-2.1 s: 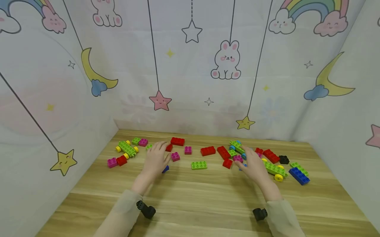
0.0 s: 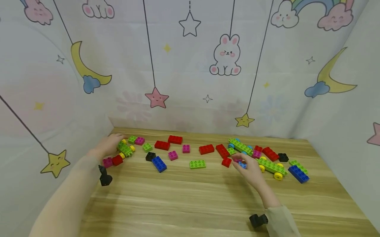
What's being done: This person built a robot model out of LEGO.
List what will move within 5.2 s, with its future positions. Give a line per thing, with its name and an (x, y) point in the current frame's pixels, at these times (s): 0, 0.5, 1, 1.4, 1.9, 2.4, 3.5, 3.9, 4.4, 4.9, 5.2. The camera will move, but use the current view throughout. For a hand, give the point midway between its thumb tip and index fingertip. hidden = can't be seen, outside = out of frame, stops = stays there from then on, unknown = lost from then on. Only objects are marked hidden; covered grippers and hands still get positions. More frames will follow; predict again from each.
green toy car base with yellow wheels: (125, 149) (125, 149) (126, 149) (126, 148) (123, 138) (138, 134) (181, 164) (188, 173) (190, 183) (191, 187) (191, 188)
left hand: (121, 144) (121, 146) (121, 145) (122, 146) (123, 138) (137, 134) (179, 165) (185, 174) (189, 181) (189, 186) (190, 187)
right hand: (227, 158) (228, 158) (229, 159) (229, 160) (227, 159) (227, 159) (206, 164) (201, 165) (200, 169) (200, 172) (200, 172)

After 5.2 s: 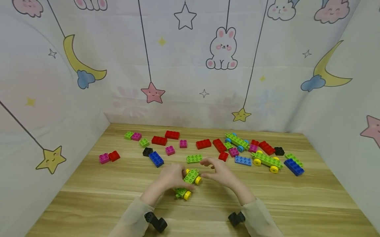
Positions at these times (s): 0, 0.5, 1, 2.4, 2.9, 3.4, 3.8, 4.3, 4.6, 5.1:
left hand: (186, 182) (184, 178) (177, 176) (185, 183) stops
right hand: (196, 167) (196, 169) (195, 172) (191, 177) (190, 178) (189, 179) (192, 173) (214, 153) (225, 148) (228, 149)

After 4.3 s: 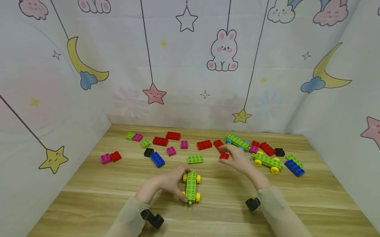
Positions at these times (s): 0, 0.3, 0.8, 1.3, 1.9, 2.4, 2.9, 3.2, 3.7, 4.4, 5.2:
magenta square brick: (234, 152) (234, 152) (234, 152) (234, 152) (234, 152) (234, 152) (234, 151) (233, 149) (229, 147) (208, 152) (196, 165)
right hand: (215, 153) (226, 148) (229, 150) (229, 151) (228, 151) (228, 151) (228, 150) (228, 147) (223, 147) (202, 152) (189, 165)

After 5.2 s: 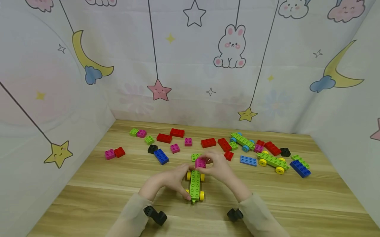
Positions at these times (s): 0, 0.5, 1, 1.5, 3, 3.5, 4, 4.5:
magenta square brick: (201, 164) (199, 171) (197, 175) stops
right hand: (193, 163) (191, 171) (189, 175) stops

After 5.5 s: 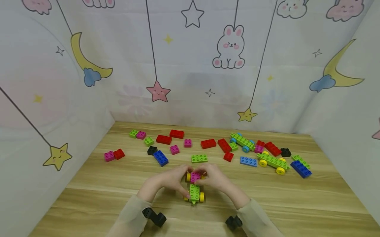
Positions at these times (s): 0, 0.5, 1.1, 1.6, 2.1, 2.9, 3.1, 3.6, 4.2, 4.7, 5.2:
right hand: (190, 177) (190, 174) (201, 156) (197, 154) (196, 155) (198, 158) stops

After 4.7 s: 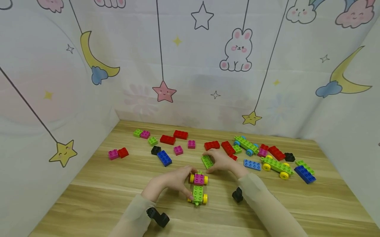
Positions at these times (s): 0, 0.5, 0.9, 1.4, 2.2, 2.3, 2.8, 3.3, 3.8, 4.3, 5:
flat lime green rectangular plate: (208, 162) (208, 163) (208, 164) (209, 163) (203, 171) (203, 172) (201, 179) stops
right hand: (201, 162) (202, 162) (203, 162) (202, 162) (197, 169) (196, 171) (194, 177) stops

